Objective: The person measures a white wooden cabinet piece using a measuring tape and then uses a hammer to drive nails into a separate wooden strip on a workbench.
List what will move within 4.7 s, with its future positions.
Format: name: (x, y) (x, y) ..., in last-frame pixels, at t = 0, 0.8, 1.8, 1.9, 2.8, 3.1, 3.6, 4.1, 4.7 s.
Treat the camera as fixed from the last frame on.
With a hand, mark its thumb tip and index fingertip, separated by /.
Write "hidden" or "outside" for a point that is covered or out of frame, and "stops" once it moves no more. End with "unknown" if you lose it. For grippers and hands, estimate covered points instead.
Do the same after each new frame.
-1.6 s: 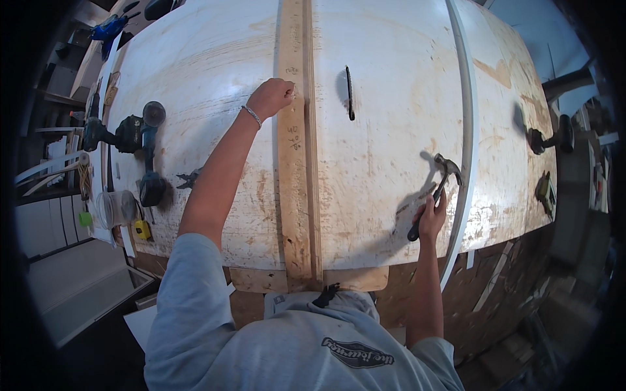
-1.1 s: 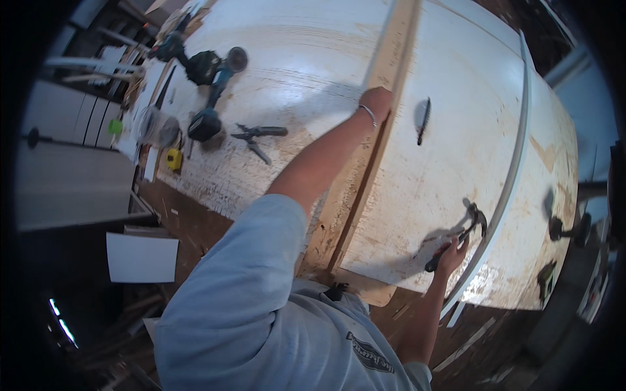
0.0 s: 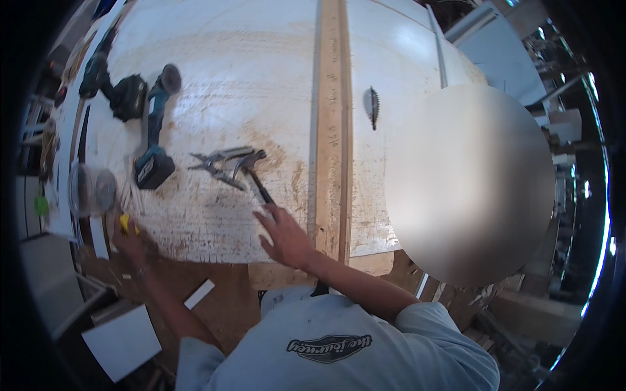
yellow tape measure: (127, 225) (416, 175) (420, 177) (420, 176) (419, 177) (417, 174) (404, 207) (424, 139) (418, 132)
left hand: (129, 220)/(120, 214) (346, 128)/(342, 117) (346, 112)/(343, 110) (341, 113)/(337, 110) (339, 105)/(335, 106) (331, 107)/(329, 100) (390, 204)/(385, 201) (357, 165)/(337, 142) (361, 165)/(340, 141)
right hand: (263, 237)/(257, 211) (405, 174)/(417, 166) (413, 176)/(421, 169) (412, 174)/(421, 168) (412, 176)/(420, 169) (408, 178)/(417, 167) (394, 219)/(391, 193) (418, 144)/(421, 134) (413, 136)/(415, 125)

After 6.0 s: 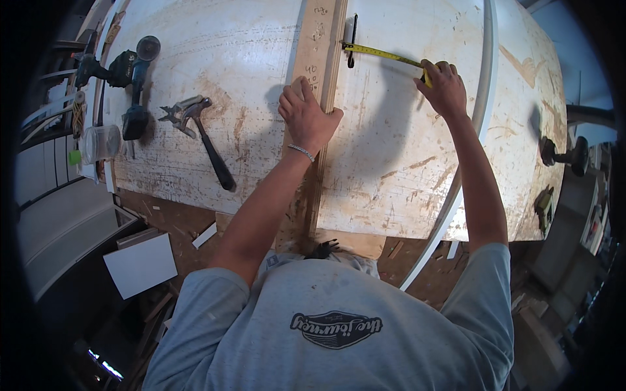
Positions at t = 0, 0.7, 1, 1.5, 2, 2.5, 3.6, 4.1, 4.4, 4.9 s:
claw hammer with black handle: (209, 145) (209, 145) (198, 144) (348, 116) (323, 44) (333, 35) (331, 184) (336, 183) (332, 187) (253, 177)
yellow tape measure: (427, 76) (344, 122) (301, 118) (248, 117) stops
left hand: (333, 111)/(301, 80) (238, 136)/(210, 132) (207, 139)/(211, 141) (306, 125)/(307, 116) (317, 77)/(304, 56) (316, 76)/(304, 55) (316, 82)/(302, 63) (316, 82)/(301, 62) (315, 80)/(302, 62) (244, 175)/(263, 174)
right hand: (420, 80)/(425, 64) (325, 136)/(336, 86) (232, 140)/(228, 108) (345, 105)/(355, 110) (330, 52)/(337, 46) (331, 50)/(339, 44) (329, 197)/(338, 184) (331, 198)/(338, 190) (324, 200)/(333, 192) (283, 213)/(280, 194)

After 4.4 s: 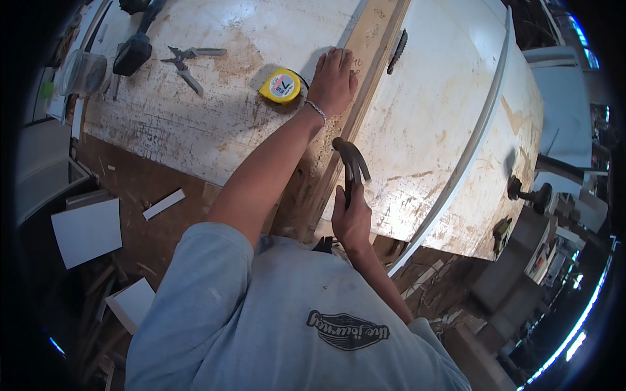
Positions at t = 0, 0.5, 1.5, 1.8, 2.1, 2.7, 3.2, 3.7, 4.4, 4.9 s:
claw hammer with black handle: (350, 179) (268, 150) (226, 171) stops
long thin white strip: (476, 142) (476, 142) (476, 142) (476, 142) (476, 142) (397, 211) (379, 252) (358, 292) (339, 283) (318, 282)
left hand: (354, 74)/(349, 53) (262, 147)/(274, 150) (287, 248)/(282, 234) (344, 304)/(342, 290) (368, 315)/(372, 302) (412, 264)/(403, 255) (280, 340)/(269, 336) (357, 325)/(341, 306) (346, 318)/(341, 304) (284, 330)/(278, 318)
right hand: (340, 190)/(348, 184) (308, 196)/(311, 175) (426, 209)/(431, 203) (423, 208)/(429, 201) (425, 212)/(427, 204) (440, 269)/(435, 263) (383, 264)/(369, 254) (312, 318)/(305, 312) (320, 317)/(315, 308) (378, 236)/(375, 219)

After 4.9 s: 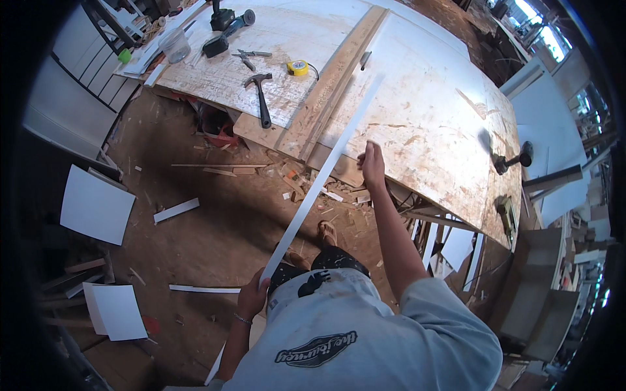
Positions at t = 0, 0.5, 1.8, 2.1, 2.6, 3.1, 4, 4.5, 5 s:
long thin white strip: (318, 186) (307, 169) (321, 142) (328, 136) (326, 124) (331, 124) (338, 110) (339, 104) (349, 91)
left hand: (269, 281)/(265, 269) (259, 286)/(256, 280) (277, 241)/(274, 246) (325, 160)/(323, 144) (323, 144)/(328, 128) (333, 128)/(338, 113) (323, 145)/(323, 132) (331, 126)/(332, 111) (342, 104)/(342, 93)
right hand: (369, 144)/(367, 142) (325, 135)/(337, 126) (344, 101)/(349, 96) (345, 101)/(350, 96) (343, 107)/(346, 101) (323, 154)/(331, 143) (328, 128)/(336, 120) (341, 113)/(344, 108) (317, 147)/(331, 134)

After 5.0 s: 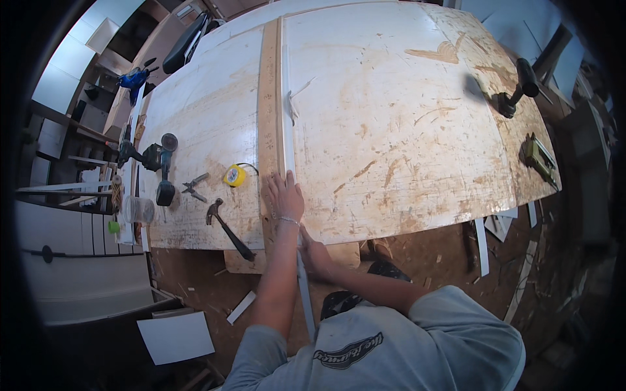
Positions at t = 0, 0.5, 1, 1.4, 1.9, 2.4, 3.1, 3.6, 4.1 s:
long thin white strip: (291, 171) (291, 178) (291, 173) (289, 162) (289, 161) (290, 152) (288, 157) (289, 150) (288, 151)
left hand: (296, 186)/(288, 172) (304, 247)/(296, 233) (300, 224)/(291, 207) (297, 190)/(288, 176) (304, 243)/(297, 228) (300, 207)/(293, 190) (303, 250)/(295, 237) (300, 211)/(291, 195) (288, 207)/(284, 196)
right hand: (300, 247)/(305, 223) (297, 215)/(302, 194) (305, 209)/(305, 200) (299, 244)/(305, 219) (295, 202)/(301, 181) (305, 246)/(308, 228) (295, 207)/(300, 186) (306, 233)/(307, 216) (297, 236)/(303, 210)

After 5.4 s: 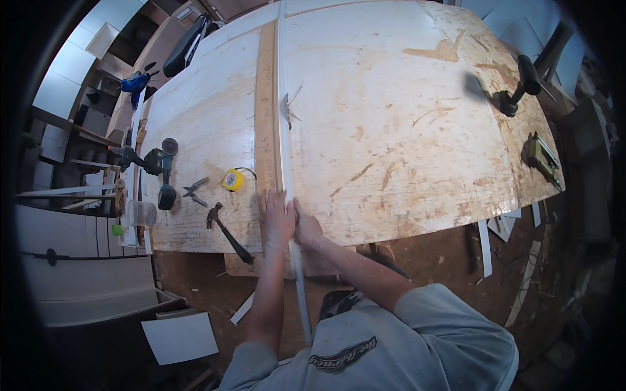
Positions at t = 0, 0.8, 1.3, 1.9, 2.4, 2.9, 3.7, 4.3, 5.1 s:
long thin white strip: (285, 142) (282, 130) (281, 120) (280, 108) (277, 94) (275, 86) (272, 72) (271, 69) (220, 120)
left hand: (291, 207)/(284, 194) (294, 208)/(287, 191) (287, 220)/(282, 206) (291, 219)/(286, 203) (292, 192)/(285, 181) (291, 184)/(283, 174) (290, 183)/(282, 173) (290, 184)/(278, 172) (216, 245)/(214, 242)
right hand: (293, 223)/(296, 198) (301, 246)/(298, 227) (290, 218)/(296, 194) (291, 197)/(292, 181) (314, 224)/(311, 217) (459, 215)/(458, 219) (487, 199)/(472, 196) (462, 211)/(464, 216) (410, 245)/(410, 247)

